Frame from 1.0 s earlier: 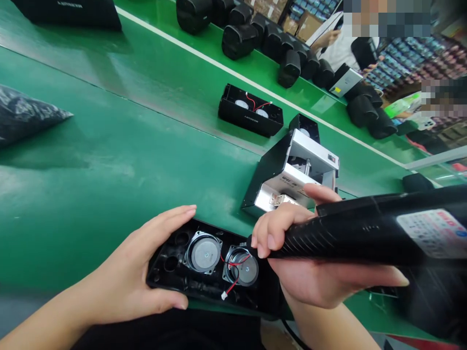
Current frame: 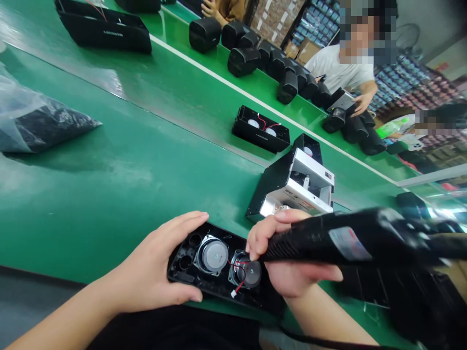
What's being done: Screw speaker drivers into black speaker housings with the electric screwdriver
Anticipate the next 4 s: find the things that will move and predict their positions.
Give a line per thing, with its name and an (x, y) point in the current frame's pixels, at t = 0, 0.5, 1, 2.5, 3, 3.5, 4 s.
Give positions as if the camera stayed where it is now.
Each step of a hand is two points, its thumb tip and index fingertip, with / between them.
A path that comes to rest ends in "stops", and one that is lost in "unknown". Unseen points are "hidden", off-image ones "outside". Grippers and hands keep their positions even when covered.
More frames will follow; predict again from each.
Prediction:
black electric screwdriver: (352, 254) (359, 249) outside (333, 322) outside outside hidden
black speaker housing with two drivers: (225, 268) (224, 264) (219, 260) (224, 269) (226, 270) (225, 272) (223, 268)
left hand: (202, 298)/(205, 220) (193, 294)/(198, 219) (188, 274)/(194, 216) (204, 301)/(209, 221) (202, 304)/(209, 223) (201, 296)/(206, 222) (191, 281)/(204, 229)

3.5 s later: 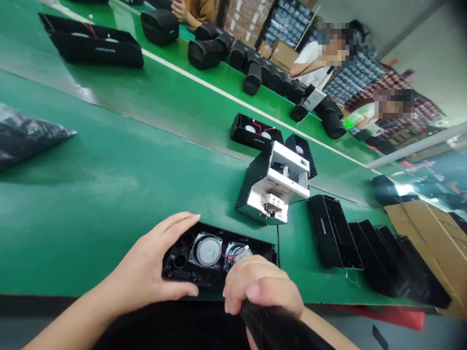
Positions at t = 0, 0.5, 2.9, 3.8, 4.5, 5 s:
black electric screwdriver: (281, 331) hidden hidden (411, 190) (343, 238) (294, 274)
left hand: (199, 286)/(196, 218) (188, 274)/(196, 225) (200, 259)/(213, 242) (201, 254)/(211, 240) (198, 259)/(212, 243) (202, 262)/(213, 246)

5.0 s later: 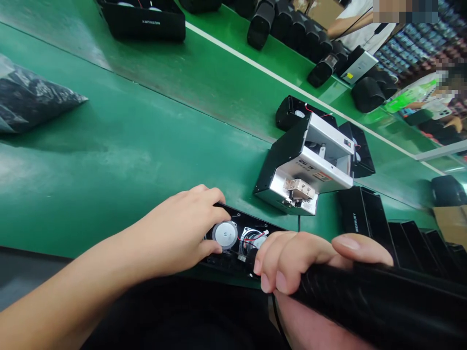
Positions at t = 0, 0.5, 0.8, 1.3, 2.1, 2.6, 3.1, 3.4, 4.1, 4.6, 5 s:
black electric screwdriver: (365, 297) (345, 295) hidden hidden hidden hidden (370, 160) (347, 169) (321, 166) hidden hidden
black speaker housing with two drivers: (233, 243) (234, 244) (234, 247) (233, 243) (248, 247) (252, 249) (249, 248) (248, 248) (249, 249) (251, 243) (251, 243)
left hand: (214, 244)/(225, 230) (215, 245)/(225, 230) (213, 246)/(225, 231) (210, 233)/(229, 208) (214, 264)/(224, 198) (225, 273)/(227, 193) (230, 282)/(230, 192) (232, 283)/(231, 192) (232, 278)/(233, 194) (224, 263)/(225, 193) (225, 262)/(224, 191)
right hand: (381, 277)/(362, 254) (358, 284)/(322, 250) outside/(297, 280) unknown

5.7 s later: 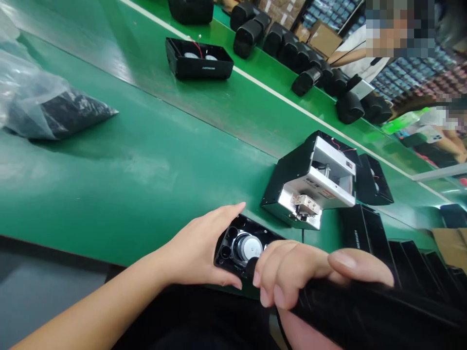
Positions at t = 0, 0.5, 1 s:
black electric screwdriver: (358, 313) (319, 289) (315, 293)
right hand: (331, 270)/(330, 272) (321, 282)/(305, 278) (320, 288)/(319, 261)

